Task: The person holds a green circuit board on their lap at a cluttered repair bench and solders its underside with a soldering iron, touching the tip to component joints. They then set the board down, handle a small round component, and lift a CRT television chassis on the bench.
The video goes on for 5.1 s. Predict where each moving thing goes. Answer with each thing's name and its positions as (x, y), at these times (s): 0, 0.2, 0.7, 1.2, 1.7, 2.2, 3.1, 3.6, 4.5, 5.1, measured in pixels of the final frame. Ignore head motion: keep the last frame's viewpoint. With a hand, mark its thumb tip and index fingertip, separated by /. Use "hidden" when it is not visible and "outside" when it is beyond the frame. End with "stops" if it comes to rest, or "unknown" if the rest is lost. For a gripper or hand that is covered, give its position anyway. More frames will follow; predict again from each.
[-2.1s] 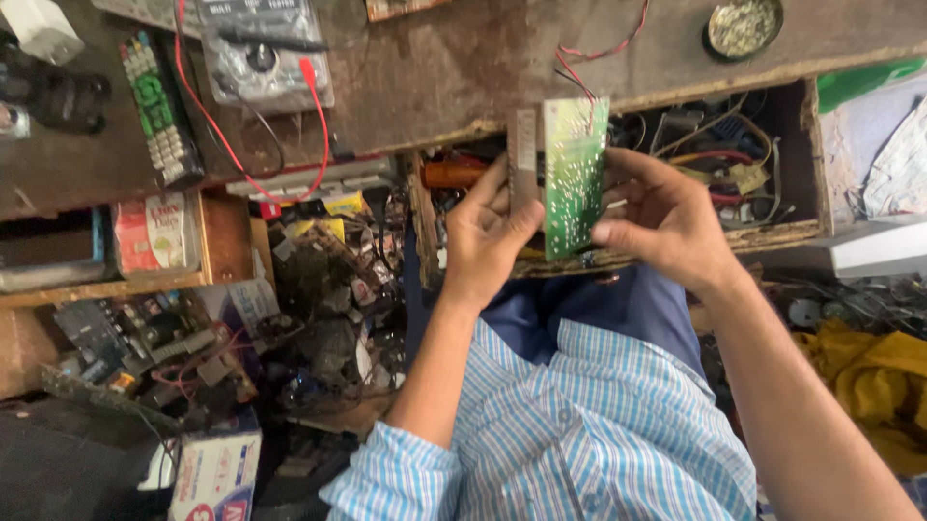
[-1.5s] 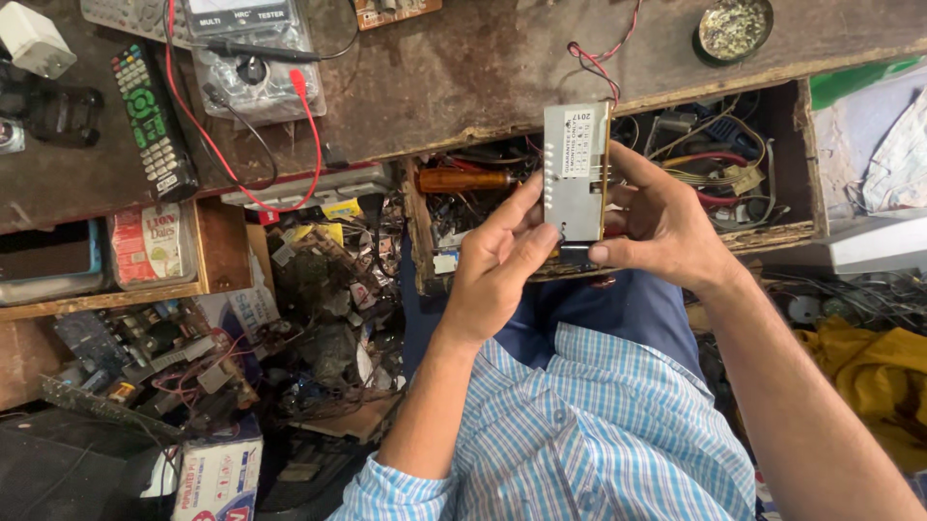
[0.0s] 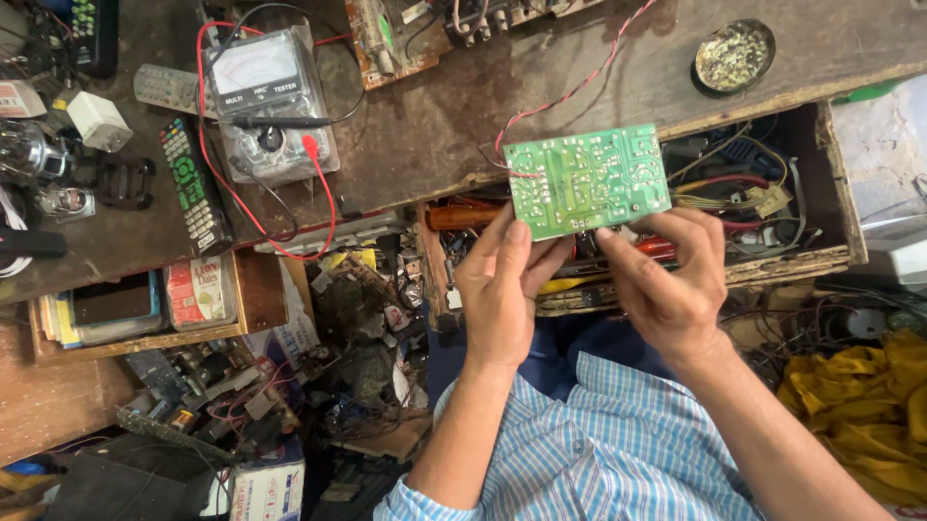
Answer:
green circuit board with wires: (587, 181) (588, 177) (581, 131) (581, 80) (585, 92) (590, 115) (561, 104) (570, 135) (580, 144) (590, 144)
yellow-handled soldering iron: hidden hidden hidden hidden hidden hidden (699, 260) (748, 94) (717, 83) (850, 100)
wooden tool drawer: (637, 224) (637, 224) (637, 224) (613, 221) (633, 166) (654, 163) stops
left hand: (516, 226)/(534, 190) (524, 229)/(539, 191) (512, 207)/(526, 187) (534, 138)/(540, 123) (555, 176)/(554, 129) (566, 220)/(554, 174) (563, 203)/(544, 161) (600, 226)/(578, 186) (536, 78)/(544, 52) (556, 60)/(555, 122)
right hand: (612, 248)/(601, 230) (604, 252)/(586, 230) (670, 304)/(803, 265) (621, 285)/(783, 250) (596, 213)/(756, 172) (567, 206)/(617, 142) (664, 301)/(655, 293) (614, 200)/(670, 180) (614, 185)/(651, 173) (754, 196)/(766, 183)

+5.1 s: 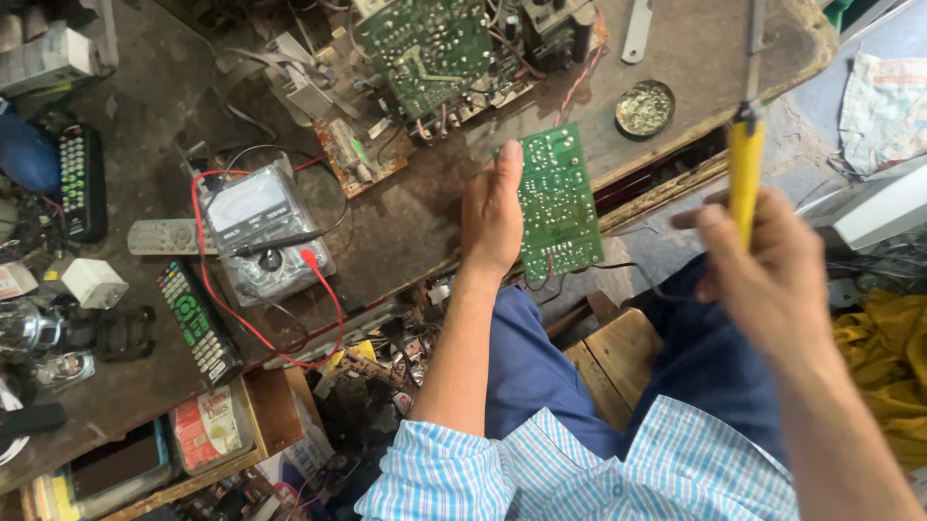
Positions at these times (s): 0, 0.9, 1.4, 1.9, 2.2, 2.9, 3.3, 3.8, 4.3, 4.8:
green circuit board with wires: (553, 201) (525, 179) (532, 172) stops
yellow-handled soldering iron: (747, 123) (742, 210) (703, 278) (694, 276) (685, 280) (659, 292) (689, 290) (667, 289) stops
left hand: (507, 142)/(519, 190) (466, 137)/(505, 133) (532, 160)/(529, 142) (537, 161)/(530, 132) stops
right hand: (703, 212)/(709, 199) (780, 266)/(788, 228) (736, 327)/(753, 287) (723, 320)/(733, 282) (712, 328)/(721, 287) (676, 337)/(690, 302) (708, 336)/(727, 303) (690, 335)/(704, 299) (683, 334)/(695, 300) (684, 333)/(696, 297)

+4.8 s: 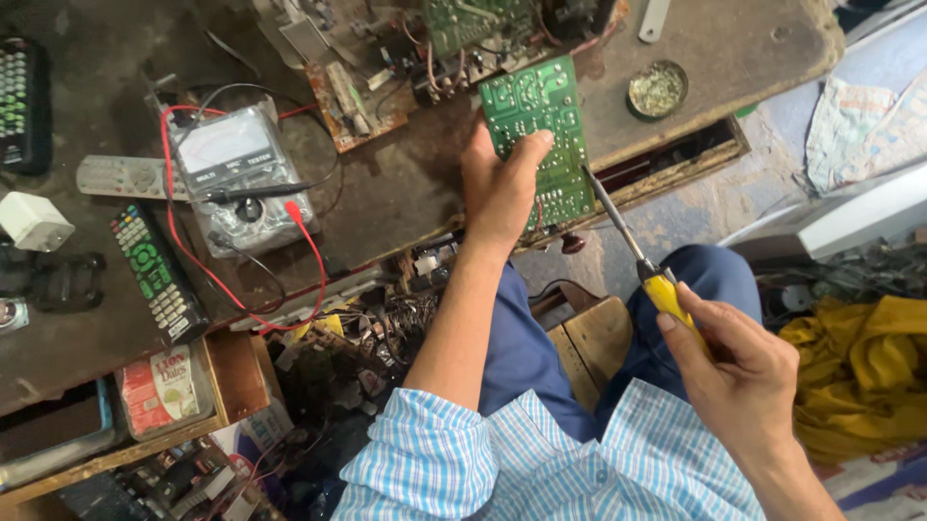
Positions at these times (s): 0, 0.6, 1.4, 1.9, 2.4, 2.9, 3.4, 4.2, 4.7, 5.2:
yellow-handled soldering iron: (653, 276) (654, 275) (665, 271) (667, 268) (668, 267) (719, 253) (674, 275) (668, 269) (700, 260) (668, 273)
right hand: (668, 321)/(683, 287) (669, 319)/(685, 286) (685, 315)/(701, 280) (684, 313)/(700, 279) (686, 314)/(700, 278) (738, 302)/(764, 267) (695, 321)/(712, 284) (690, 316)/(704, 277) (719, 306)/(740, 270) (690, 318)/(706, 281)

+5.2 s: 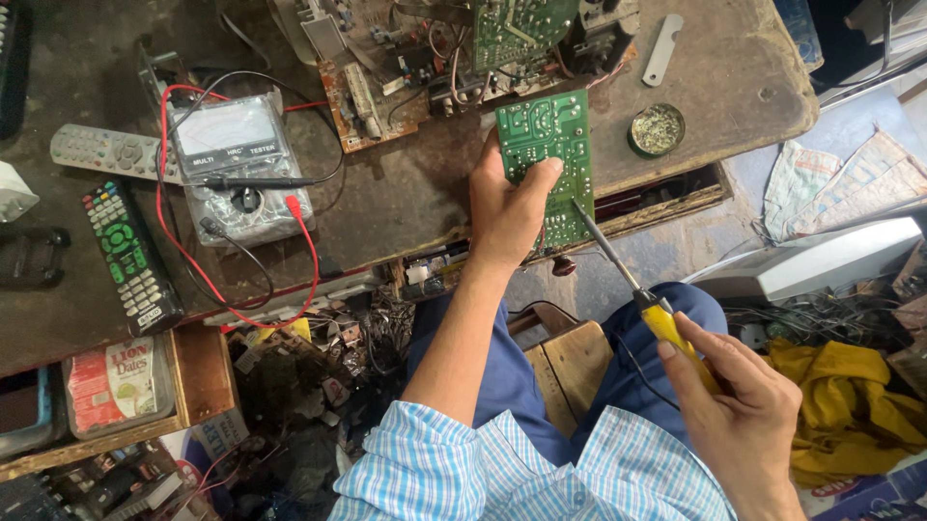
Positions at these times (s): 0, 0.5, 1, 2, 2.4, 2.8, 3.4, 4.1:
green circuit board with wires: (547, 172) (551, 176) (553, 174) (534, 178) (511, 175) (513, 170) (535, 167) (534, 168)
yellow-handled soldering iron: (649, 304) (659, 305) (697, 295) (678, 311) (663, 293) (686, 309) (667, 298) (654, 295)
left hand: (553, 160)/(545, 127) (555, 166)/(534, 107) (558, 164)/(537, 106) (543, 171)/(541, 164) (514, 165)/(503, 125) (519, 162)/(507, 126) (540, 157)/(532, 126) (541, 157)/(536, 128)
right hand: (667, 349)/(683, 315) (681, 349)/(697, 312) (720, 348)/(739, 306) (692, 351)/(709, 324) (678, 345)/(696, 309) (697, 359)/(728, 324) (686, 341)/(706, 314) (671, 340)/(687, 305)

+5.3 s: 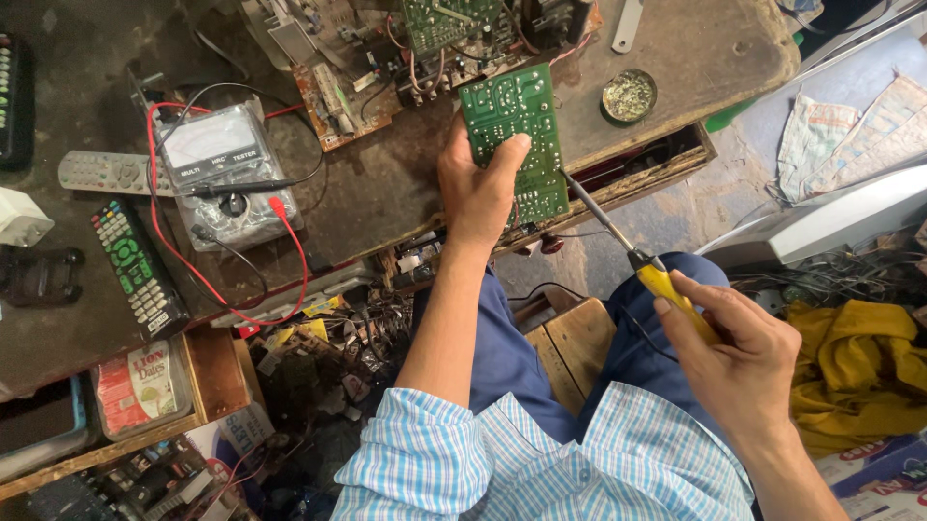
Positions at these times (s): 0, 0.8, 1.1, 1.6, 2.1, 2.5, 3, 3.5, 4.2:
yellow-handled soldering iron: (645, 265) (624, 269) (624, 272) (664, 267) (650, 265) (654, 262) (654, 264) (645, 265) (878, 142)
right hand: (666, 306)/(678, 274) (639, 312)/(652, 285) (640, 316)/(652, 285) (683, 310)/(702, 276) (672, 310)/(683, 276) (676, 306)/(686, 273) (678, 307)/(692, 271) (669, 308)/(679, 280) (908, 241)/outside

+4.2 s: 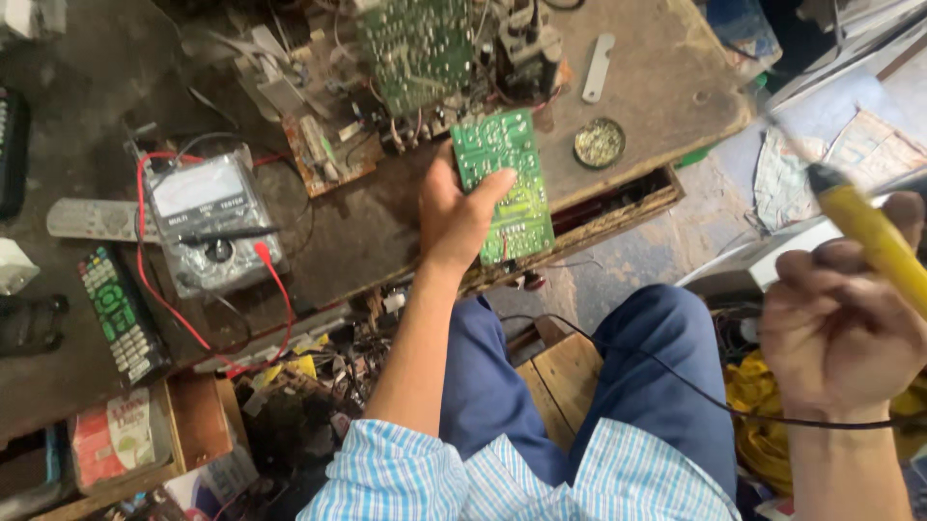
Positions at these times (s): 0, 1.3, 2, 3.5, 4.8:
yellow-handled soldering iron: (833, 187) (643, 305) (635, 300) (654, 279) (639, 295)
right hand: (869, 280)/(890, 234) (669, 346)/(695, 316) (660, 341)/(682, 309) (703, 307)/(690, 293) (668, 323)/(682, 305)

